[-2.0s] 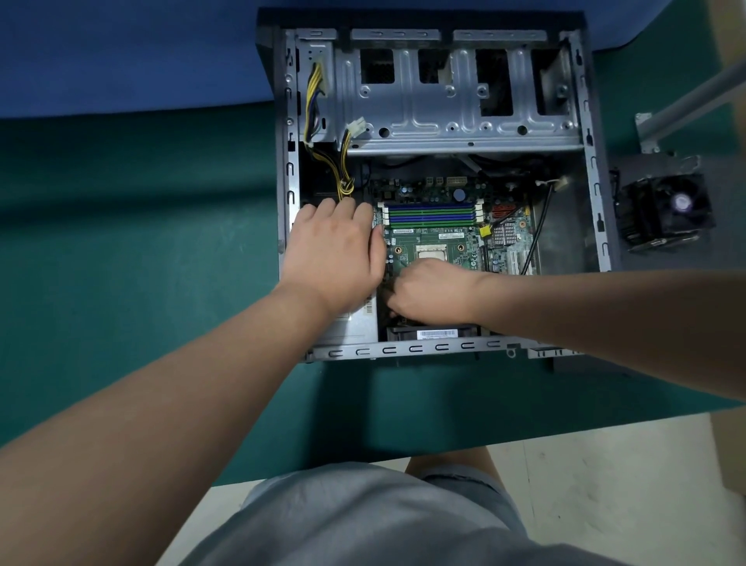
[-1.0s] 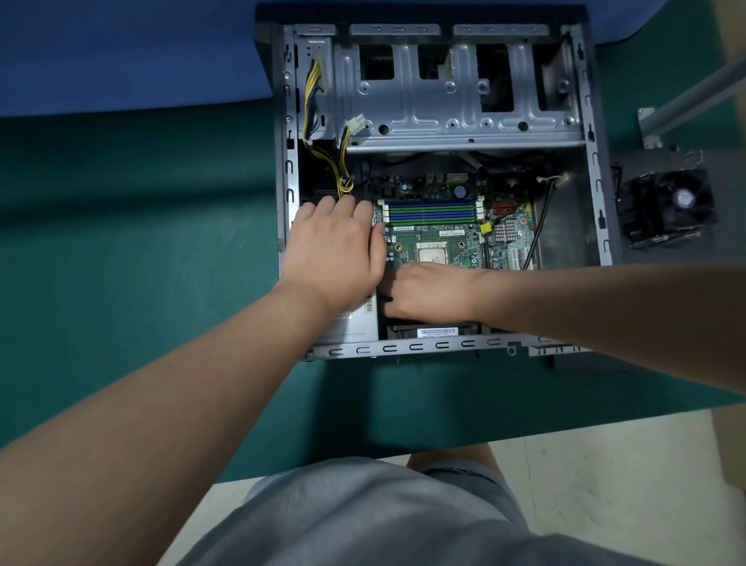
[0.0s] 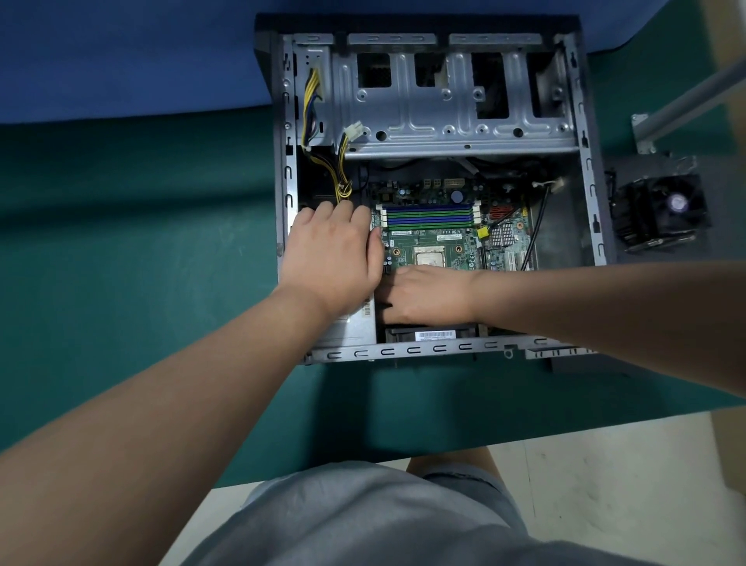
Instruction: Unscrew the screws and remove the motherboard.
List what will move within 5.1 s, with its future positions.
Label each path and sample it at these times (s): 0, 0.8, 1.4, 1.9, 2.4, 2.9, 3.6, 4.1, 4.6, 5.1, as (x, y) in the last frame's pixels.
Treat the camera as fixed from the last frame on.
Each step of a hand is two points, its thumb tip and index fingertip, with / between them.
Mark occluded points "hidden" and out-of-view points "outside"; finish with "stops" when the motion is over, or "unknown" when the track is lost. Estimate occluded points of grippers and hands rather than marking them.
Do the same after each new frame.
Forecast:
small silver screwdriver: hidden hidden hidden hidden hidden hidden (398, 202) (386, 191) stops
left hand: (374, 229)/(357, 234) (373, 228)/(357, 233) (372, 230)/(357, 233) (372, 230)/(357, 233) (373, 230)/(356, 234) (373, 229)/(356, 233) (416, 219)/(417, 212) (360, 194)/(358, 195) (350, 213)/(352, 206) (350, 214)/(352, 208)
right hand: (397, 307)/(387, 311) (400, 302)/(385, 312) (403, 296)/(401, 302) (388, 307)/(392, 295) (394, 301)/(398, 301) (391, 301)/(382, 291) (421, 210)/(403, 228) (388, 300)/(391, 298) (390, 303)/(383, 303) (386, 310)/(382, 305)

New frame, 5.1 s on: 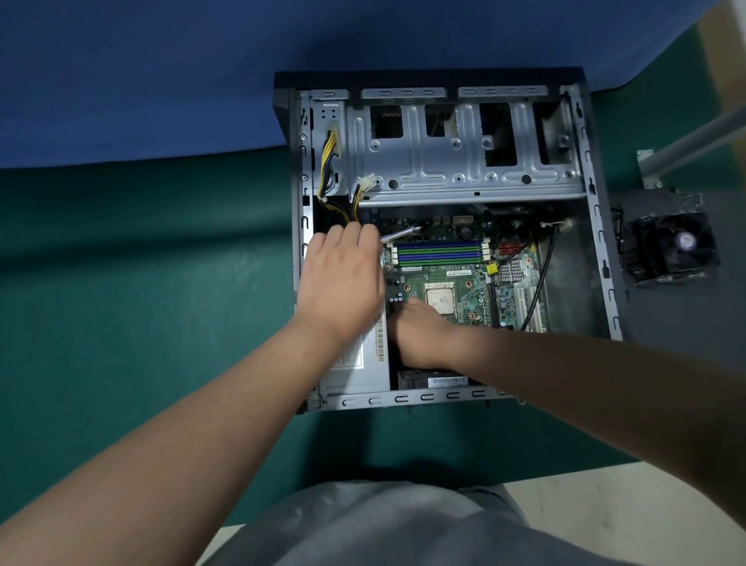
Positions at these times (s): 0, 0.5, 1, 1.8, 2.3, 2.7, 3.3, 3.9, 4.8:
small silver screwdriver: (395, 236) (395, 236) (395, 235) (395, 235) (462, 273) (575, 312) (538, 317) (561, 303) (418, 257)
left hand: (363, 259)/(365, 253) (363, 255)/(365, 253) (364, 254)/(366, 252) (367, 254)/(367, 253) (442, 285)/(437, 283) (556, 323)/(549, 334) (542, 314)/(539, 315) (589, 319)/(589, 327) (397, 297)/(359, 282)
right hand: (397, 345)/(393, 340) (396, 345)/(390, 340) (396, 346)/(390, 341) (407, 309)/(395, 303) (603, 322)/(606, 320) (640, 360)/(639, 358) (627, 348)/(613, 339) (565, 337)/(584, 323) (413, 255)/(414, 251)

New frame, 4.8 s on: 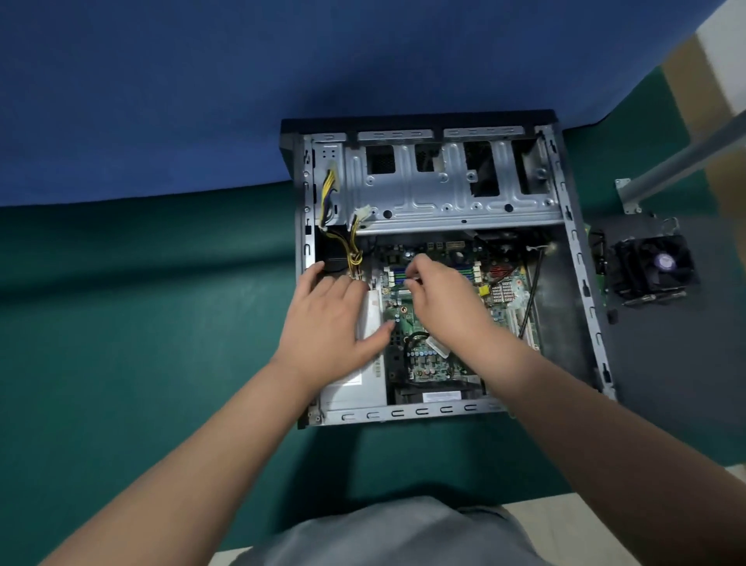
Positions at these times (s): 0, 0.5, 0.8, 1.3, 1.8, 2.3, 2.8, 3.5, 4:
small silver screwdriver: (413, 280) (389, 278) hidden hidden hidden hidden hidden hidden hidden
right hand: (407, 278)/(408, 275) (402, 288)/(394, 275) (398, 280)/(392, 273) (394, 278)/(377, 273) (392, 280)/(374, 274) (387, 280)/(386, 261) (398, 281)/(378, 270) (397, 276)/(380, 267) (389, 275)/(383, 259)

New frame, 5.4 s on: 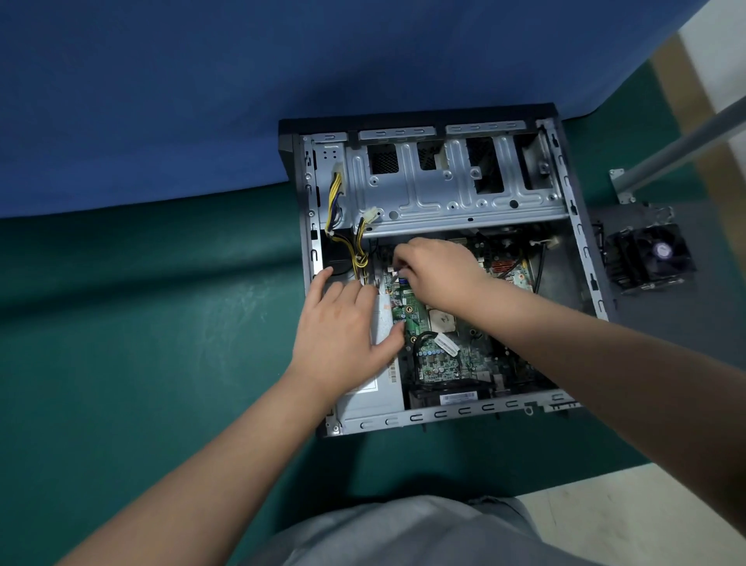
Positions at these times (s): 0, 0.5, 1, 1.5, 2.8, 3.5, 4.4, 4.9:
small silver screwdriver: (396, 270) (534, 267) (535, 264) (531, 264) (666, 337) (664, 362) (671, 363) (629, 349)
left hand: (400, 317)/(367, 309) (413, 307)/(403, 288) (410, 296)/(389, 260) (399, 299)/(388, 268) (600, 340)/(602, 324) (625, 365)/(610, 329) (614, 356)/(599, 332) (596, 375)/(592, 389)
right hand: (405, 266)/(398, 259) (537, 266)/(531, 257) (534, 266)/(531, 261) (533, 263)/(530, 262) (615, 326)/(621, 336) (645, 360)/(646, 365) (673, 324)/(660, 326) (639, 303)/(638, 309)

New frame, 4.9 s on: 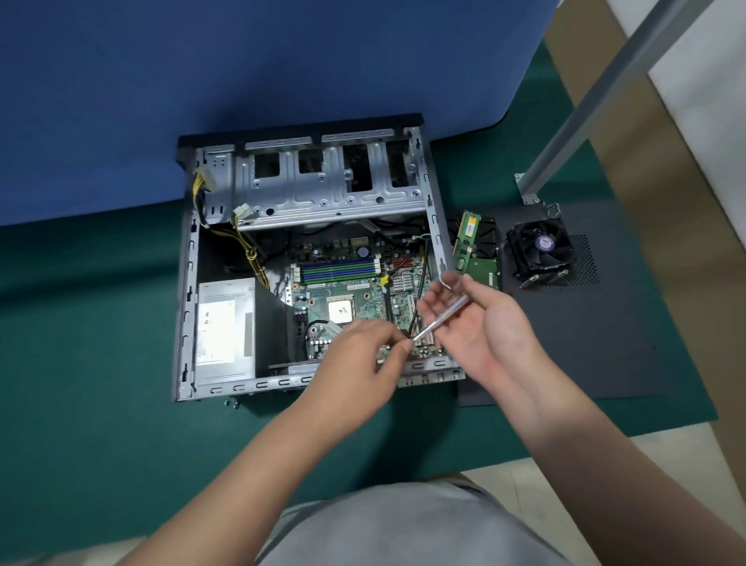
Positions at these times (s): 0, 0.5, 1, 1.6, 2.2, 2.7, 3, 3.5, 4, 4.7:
small silver screwdriver: (442, 317) (349, 290) (388, 230) (401, 223) hidden hidden hidden hidden hidden hidden
left hand: (409, 340)/(406, 354) (307, 306)/(305, 313) (355, 264)/(342, 248) (371, 259)/(373, 229) (368, 251)/(381, 242) (364, 249)/(377, 248) stops
right hand: (455, 276)/(440, 279) (345, 291)/(342, 287) (379, 236)/(380, 241) (394, 229)/(392, 232) (395, 237)/(394, 245) (390, 229)/(382, 221) (386, 224)/(376, 211) (365, 217)/(358, 212) (384, 225)/(375, 208) (378, 228)/(366, 214)

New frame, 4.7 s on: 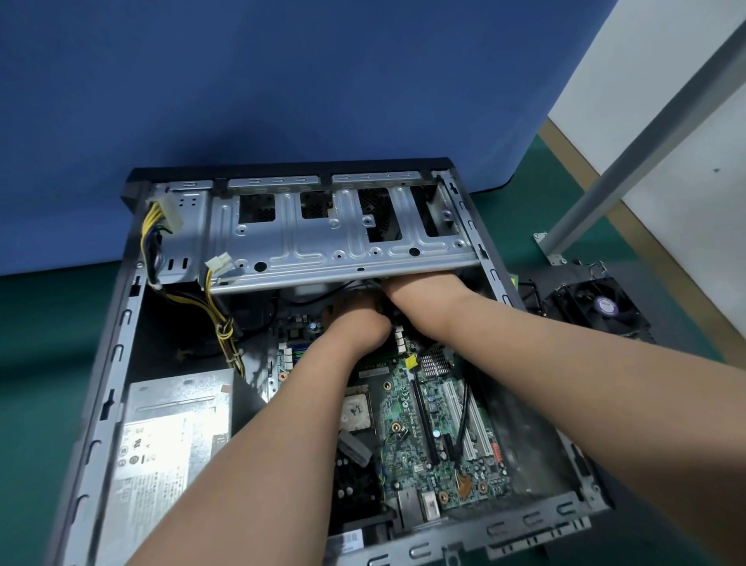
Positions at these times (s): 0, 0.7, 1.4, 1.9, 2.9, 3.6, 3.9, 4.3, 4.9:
small silver screwdriver: hidden hidden hidden hidden hidden (430, 319) (436, 310) (435, 310) (479, 332)
left hand: (377, 323)/(388, 317) (375, 324)/(401, 304) (377, 324)/(390, 312) (379, 325)/(396, 320) (381, 320)/(390, 323) (395, 303)/(383, 299) (394, 305)/(383, 298) (392, 294)/(385, 290) (437, 322)/(448, 340)
right hand: (400, 290)/(381, 274) (420, 290)/(407, 280) (411, 291)/(394, 268) (413, 287)/(402, 270) (418, 291)/(399, 275) (458, 331)/(447, 319) (482, 330)/(466, 318) (473, 324)/(464, 316) (446, 350)/(449, 346)

